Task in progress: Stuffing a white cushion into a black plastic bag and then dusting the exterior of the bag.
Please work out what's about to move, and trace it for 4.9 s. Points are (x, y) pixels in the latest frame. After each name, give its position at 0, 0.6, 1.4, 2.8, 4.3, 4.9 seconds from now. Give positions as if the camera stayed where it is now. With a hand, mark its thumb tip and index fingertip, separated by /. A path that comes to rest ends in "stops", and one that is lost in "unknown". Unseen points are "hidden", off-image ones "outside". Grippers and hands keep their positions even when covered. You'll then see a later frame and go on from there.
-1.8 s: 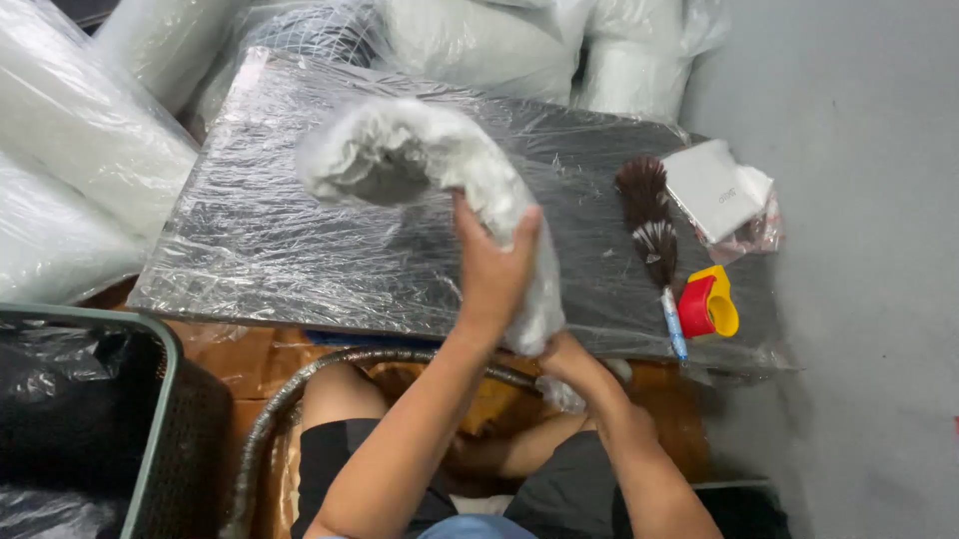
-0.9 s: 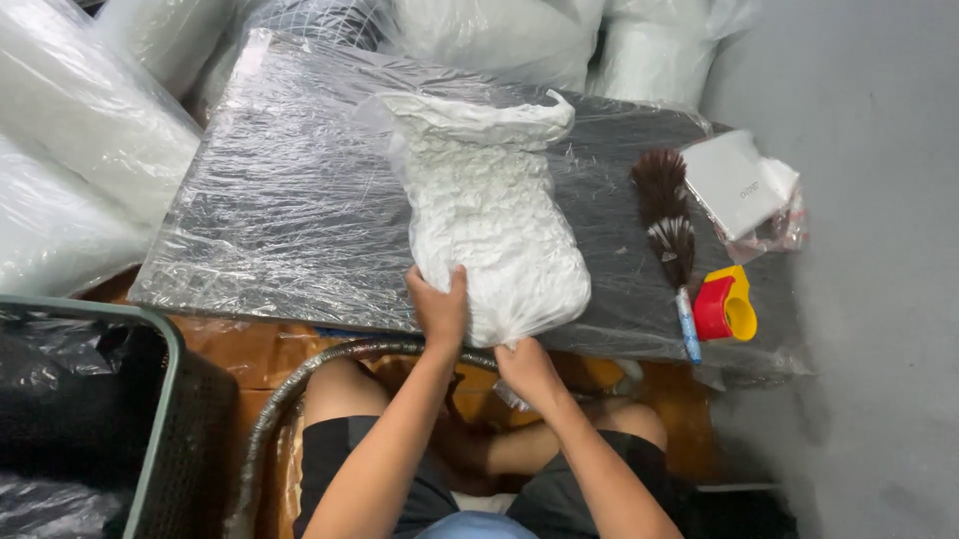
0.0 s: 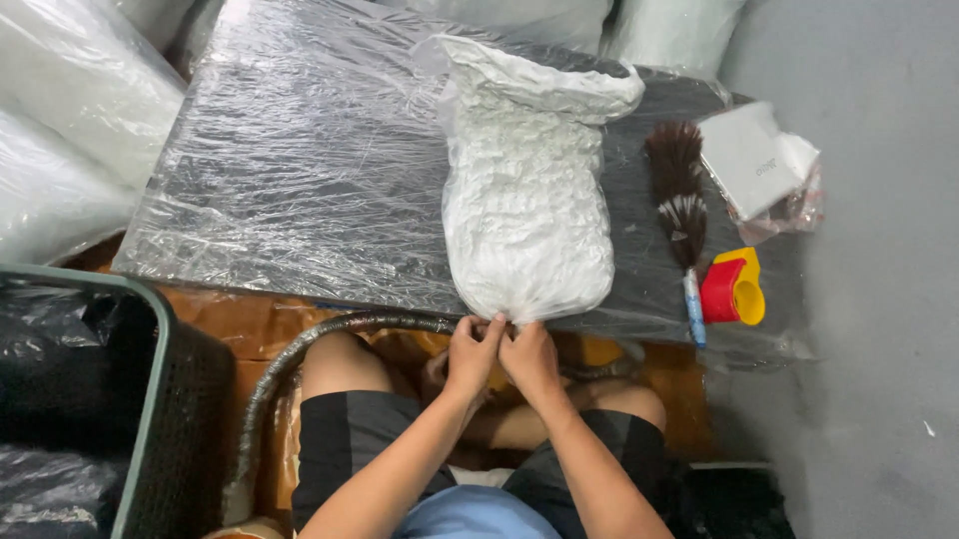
red and yellow tape dispenser: (731, 289) (731, 289) (731, 289) (731, 289) (750, 309) (601, 358)
left hand: (484, 299)/(471, 303) (514, 339)/(504, 345) (514, 346)/(517, 344) (524, 349)/(519, 350) (500, 350)/(506, 359) (512, 340)/(522, 351)
right hand: (495, 332)/(501, 326) (517, 342)/(523, 334) (523, 382)/(523, 352) (511, 354)/(525, 362) (789, 318)/(779, 322) (642, 354)/(622, 335)

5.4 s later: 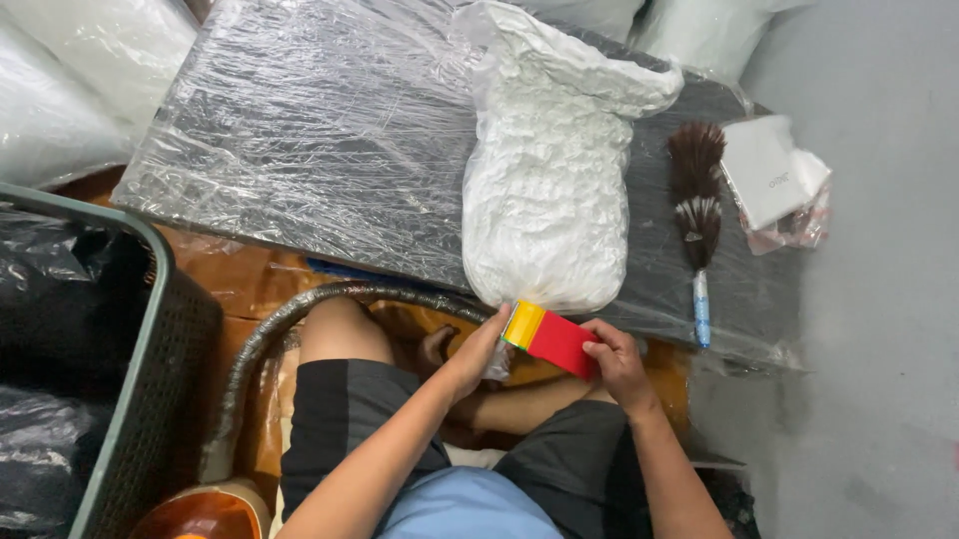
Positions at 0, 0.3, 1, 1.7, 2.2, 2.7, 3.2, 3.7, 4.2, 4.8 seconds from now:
red and yellow tape dispenser: (553, 340) (550, 343) (554, 351) (601, 398) (609, 408) (545, 377) (702, 376) (744, 308) stops
left hand: (510, 302)/(519, 318) (507, 316)/(516, 322) (511, 313)/(513, 325) (512, 320)/(514, 338) (511, 316)/(505, 344) (508, 317)/(502, 336) (496, 316)/(494, 340) (498, 309)/(497, 334) (497, 311)/(498, 335) (488, 324)/(486, 340)
right hand: (584, 342)/(572, 338) (582, 348)/(569, 341) (572, 359)/(574, 359) (617, 410)/(622, 410) (623, 420)/(631, 429) (541, 382)/(563, 391) (705, 392)/(718, 400) (732, 322)/(746, 319) (522, 349)/(517, 338) (502, 337)/(496, 333)

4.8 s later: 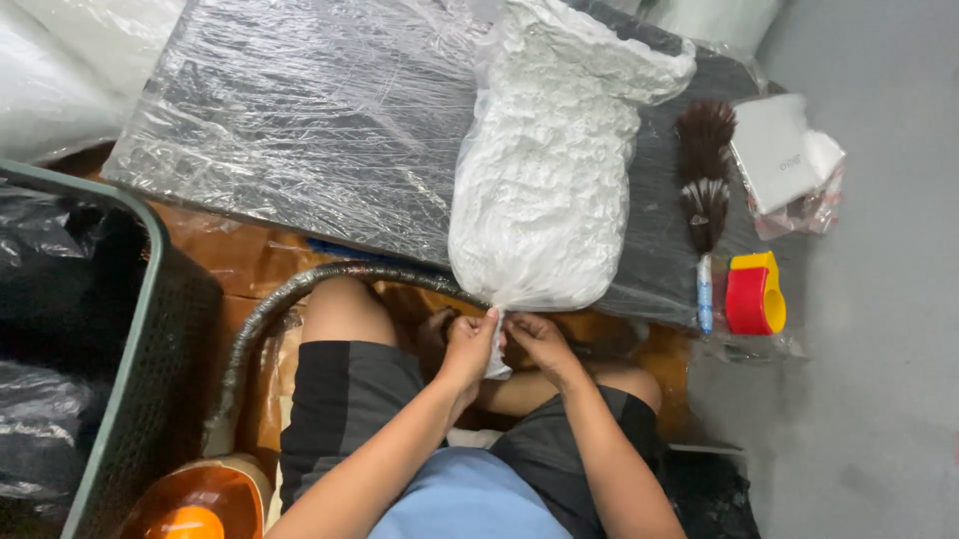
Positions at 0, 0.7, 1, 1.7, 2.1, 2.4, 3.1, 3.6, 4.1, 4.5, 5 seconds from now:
white cushion in clear plastic bag: (550, 157) (552, 152) (553, 151) (546, 149) (545, 142) (554, 155) (552, 170) stops
left hand: (493, 310)/(492, 325) (489, 308)/(493, 327) (486, 310)/(485, 325) (496, 315)/(499, 320) (480, 324)/(489, 320) (505, 330)/(506, 319) (523, 342)/(523, 342) (532, 349)/(520, 341) stops
right hand: (507, 323)/(502, 318) (483, 339)/(479, 331) (497, 354)/(495, 343) (437, 303)/(446, 294) (447, 323)/(451, 316) (521, 332)/(523, 331) (534, 344)/(531, 345) (547, 355)/(543, 353) (552, 351)/(547, 347) (544, 350)/(541, 344) (536, 352)/(538, 340)

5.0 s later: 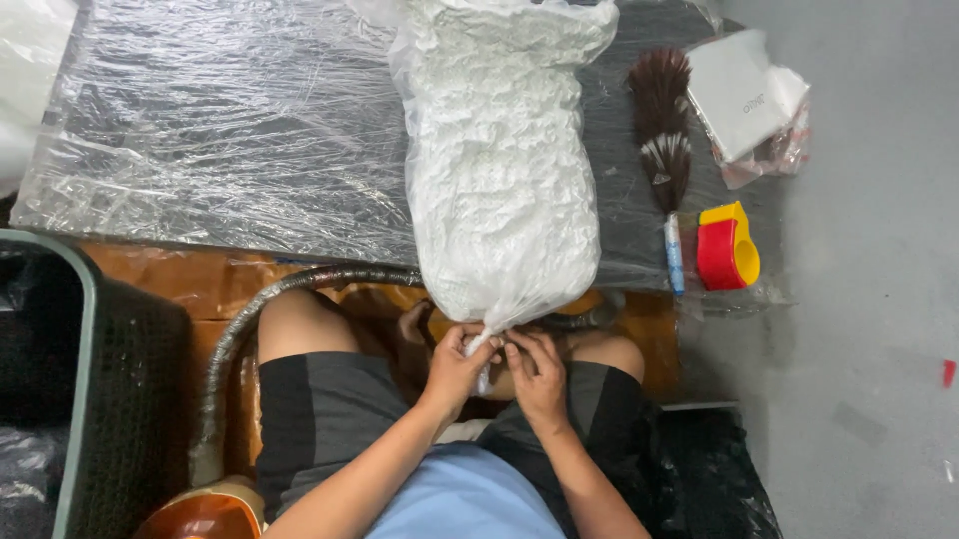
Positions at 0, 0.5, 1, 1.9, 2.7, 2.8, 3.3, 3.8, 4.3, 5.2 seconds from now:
white cushion in clear plastic bag: (499, 160) (500, 155) (500, 152) (501, 156) (496, 151) (494, 152) (492, 148) (504, 151) (514, 146) (511, 130)
left hand: (498, 342)/(488, 330) (500, 341)/(489, 334) (494, 338)/(490, 338) (486, 334)/(476, 341) (452, 327)/(464, 325) (450, 328)/(462, 322) (448, 328)/(449, 316) (452, 340)/(460, 313) (488, 267)/(498, 248) (471, 214)/(487, 196)
right hand: (505, 347)/(506, 334) (517, 334)/(514, 351) (507, 334)/(496, 332) (492, 330)/(480, 330) (456, 317)/(443, 317) (451, 316)/(442, 322) (458, 314)/(450, 319) (482, 328)/(505, 292) (498, 288)/(503, 268) (499, 270)/(512, 228)

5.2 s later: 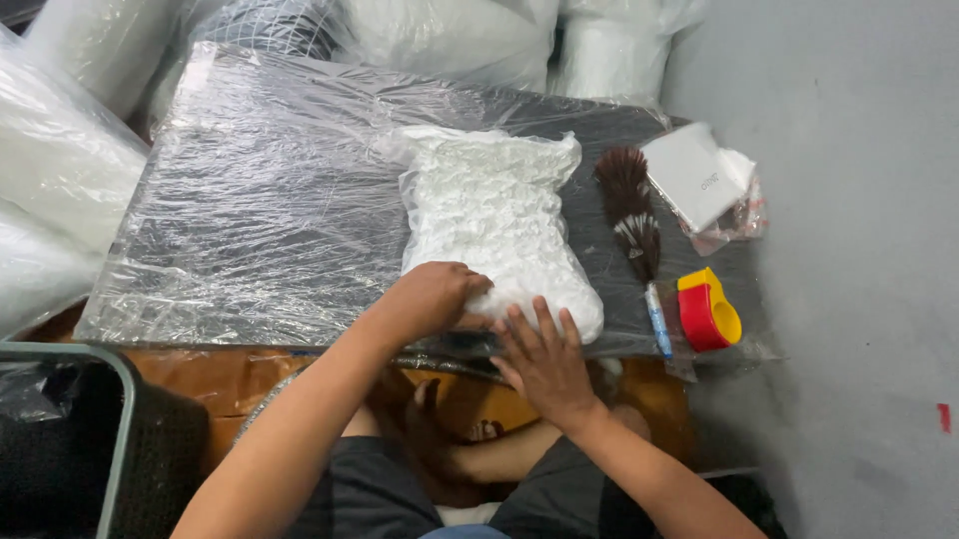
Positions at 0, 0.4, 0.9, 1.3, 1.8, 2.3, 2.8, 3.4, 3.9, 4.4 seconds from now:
white cushion in clear plastic bag: (491, 235) (494, 224) (490, 214) (481, 207) (489, 206) (493, 205) (486, 237) (492, 310) (496, 308) (495, 296)
left hand: (464, 307)/(477, 291) (497, 304)/(475, 286) (494, 287)/(485, 262) (498, 313)/(493, 233) (494, 300)/(487, 229) (499, 276)/(479, 232) (503, 316)/(473, 263) (513, 385)/(481, 328) (519, 364)/(485, 310) (518, 331)/(484, 303)
right hand: (495, 356)/(497, 318) (478, 329)/(494, 268) (490, 305)/(496, 264) (488, 283)/(493, 262) (491, 293)/(496, 216) (506, 283)/(508, 217) (515, 318)/(514, 252) (515, 377)/(513, 325) (522, 362)/(507, 331) (521, 324)/(522, 265)

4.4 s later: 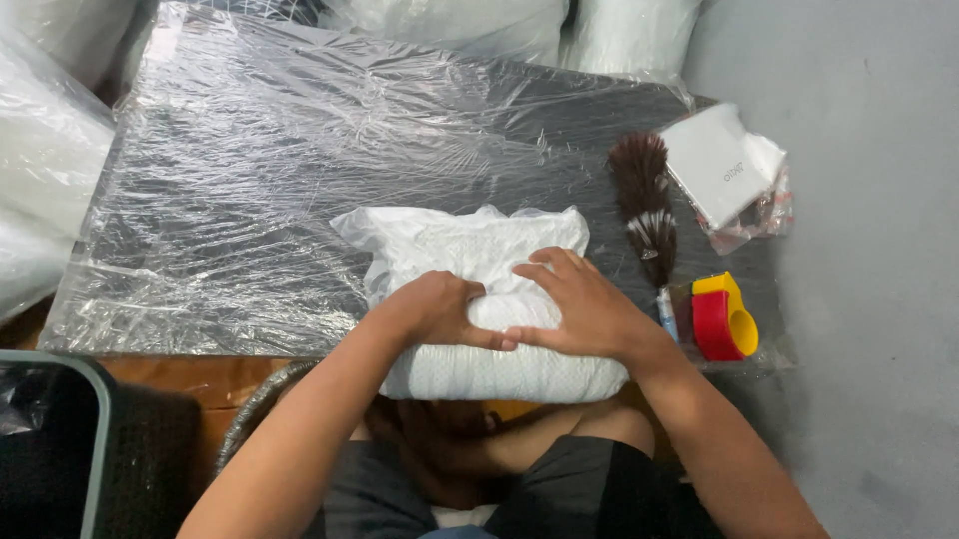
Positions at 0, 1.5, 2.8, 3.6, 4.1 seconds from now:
white cushion in clear plastic bag: (487, 308) (484, 258) (482, 273) (497, 309) (502, 310)
left hand: (512, 351)/(476, 310) (514, 233)/(466, 236) (526, 280)/(482, 204) (511, 391)/(536, 249) (506, 385)/(507, 270)
right hand: (515, 343)/(517, 274) (517, 203)/(513, 201) (485, 221)/(498, 237) (520, 386)/(517, 288) (519, 378)/(522, 297)

